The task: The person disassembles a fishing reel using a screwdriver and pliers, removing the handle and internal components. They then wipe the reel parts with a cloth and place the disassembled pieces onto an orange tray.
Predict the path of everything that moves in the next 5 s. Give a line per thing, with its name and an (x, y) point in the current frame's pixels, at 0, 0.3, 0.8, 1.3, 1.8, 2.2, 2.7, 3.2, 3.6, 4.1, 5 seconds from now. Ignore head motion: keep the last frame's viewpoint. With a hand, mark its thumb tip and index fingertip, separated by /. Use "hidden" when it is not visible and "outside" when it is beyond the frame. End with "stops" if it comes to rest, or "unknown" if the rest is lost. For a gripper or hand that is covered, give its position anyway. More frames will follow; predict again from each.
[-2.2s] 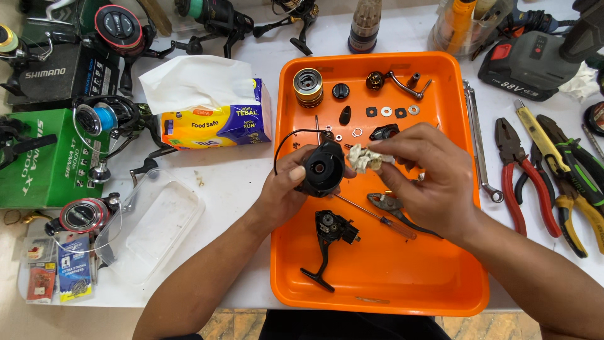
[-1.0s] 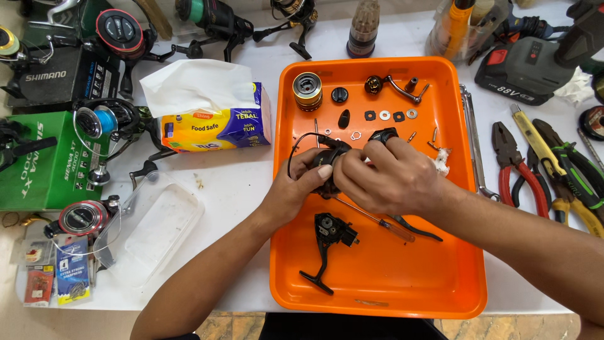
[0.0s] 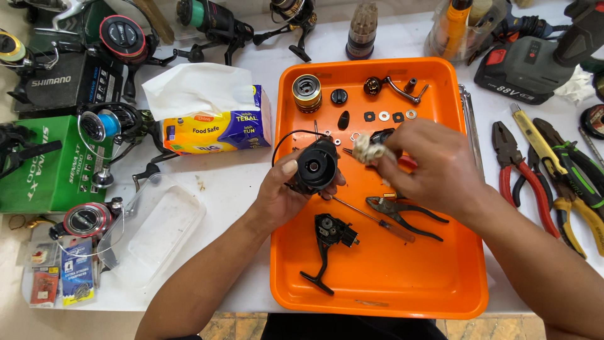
black reel rotor with bail wire: (314, 167) (315, 169) (331, 166) (317, 163) (323, 169) (346, 175) (343, 178) (339, 179) (314, 164) (319, 174) (335, 176)
crumpled soiled white tissue: (368, 151) (360, 178) (338, 185) (381, 131) (374, 187) (377, 180) hidden hidden hidden (394, 175) (362, 193)
left hand: (295, 165)/(332, 164) (297, 169)/(334, 158) (329, 181)/(340, 153) (302, 166)/(328, 148) (310, 192)/(325, 150) (353, 197)/(347, 152) (346, 193)/(329, 148) (344, 203)/(330, 155) (290, 163)/(314, 137) (298, 174)/(324, 145) (325, 183)/(338, 153)
right hand: (378, 152)/(390, 154) (370, 175)/(378, 175) (350, 180)/(350, 178) (394, 136)/(395, 142) (383, 191)/(376, 179) (363, 198)/(357, 156) (367, 181)/(362, 153) (359, 191)/(351, 156) (367, 196)/(361, 177) (411, 183)/(403, 165) (348, 197)/(349, 181)

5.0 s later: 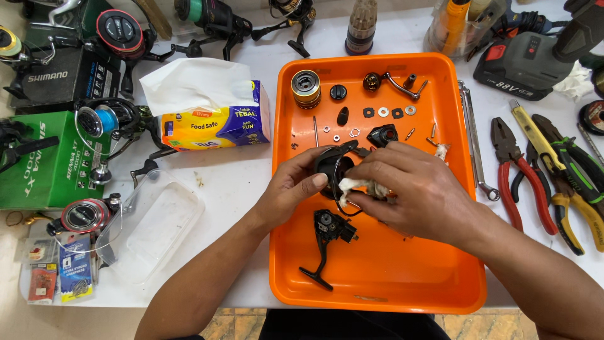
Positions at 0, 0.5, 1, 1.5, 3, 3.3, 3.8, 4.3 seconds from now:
crumpled soiled white tissue: (361, 188) (353, 173) (369, 175) (353, 185) (359, 168) (361, 168) (388, 161) (412, 136)
left hand: (324, 178)/(337, 149) (326, 177)/(341, 153) (330, 177)/(342, 150) (329, 179)/(343, 155) (332, 180)/(350, 160) (335, 185)/(341, 152) (337, 188)/(337, 147) (322, 195)/(330, 158)
right hand: (347, 192)/(347, 176) (355, 168)/(358, 162) (357, 171)/(362, 167) (353, 179)/(357, 181) (369, 160)/(360, 165) (358, 167)/(365, 167) (378, 163)/(373, 160) (406, 137)/(409, 137)

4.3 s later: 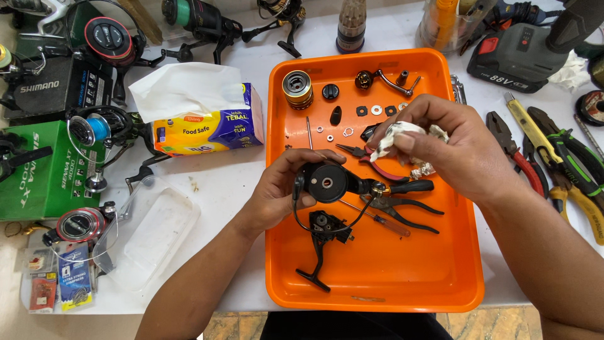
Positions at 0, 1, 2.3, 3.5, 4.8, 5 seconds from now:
black reel rotor with bail wire: (327, 182) (317, 169) (331, 171) (277, 125) (257, 121) (246, 116)
crumpled soiled white tissue: (400, 137) (361, 215) stops
left hand: (313, 199)/(320, 161) (314, 195)/(311, 146) (329, 185)/(321, 157) (288, 145)/(263, 114) (266, 133)/(241, 107) (264, 133)/(239, 101)
right hand: (396, 138)/(399, 137) (365, 183)/(348, 148) (336, 181)/(341, 143) (395, 114)/(385, 93) (381, 112)/(379, 105) (382, 107)/(386, 116)

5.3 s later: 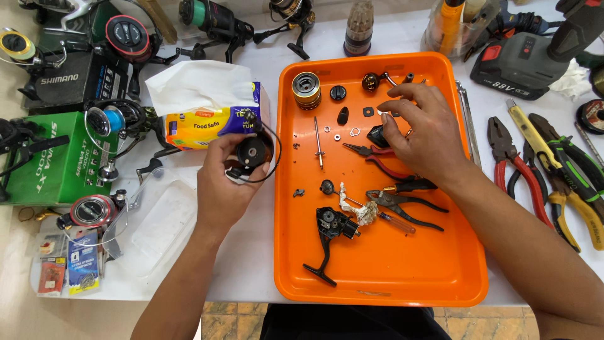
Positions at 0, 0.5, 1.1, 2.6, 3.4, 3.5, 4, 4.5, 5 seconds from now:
black reel rotor with bail wire: (251, 152) (243, 175) (243, 172) (240, 168) stops
left hand: (268, 166)/(240, 140) (258, 185)/(239, 157) (251, 183)/(240, 154) (318, 161)/(326, 163) (324, 195)/(328, 173) (325, 196)/(330, 172) (323, 190)/(321, 179) (322, 181)/(318, 175) (323, 182)/(322, 169)
right hand: (385, 111)/(382, 108) (382, 120)/(379, 116) (379, 123)/(381, 120) (373, 137)/(378, 129) stops

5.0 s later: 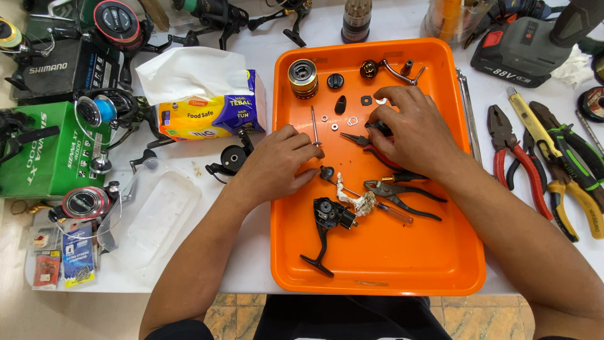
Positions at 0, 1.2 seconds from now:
small black round cap: (327, 173) (336, 143)
left hand: (320, 172)/(318, 159) (336, 148)/(324, 151)
right hand: (373, 127)/(377, 121) (372, 152)/(374, 142)

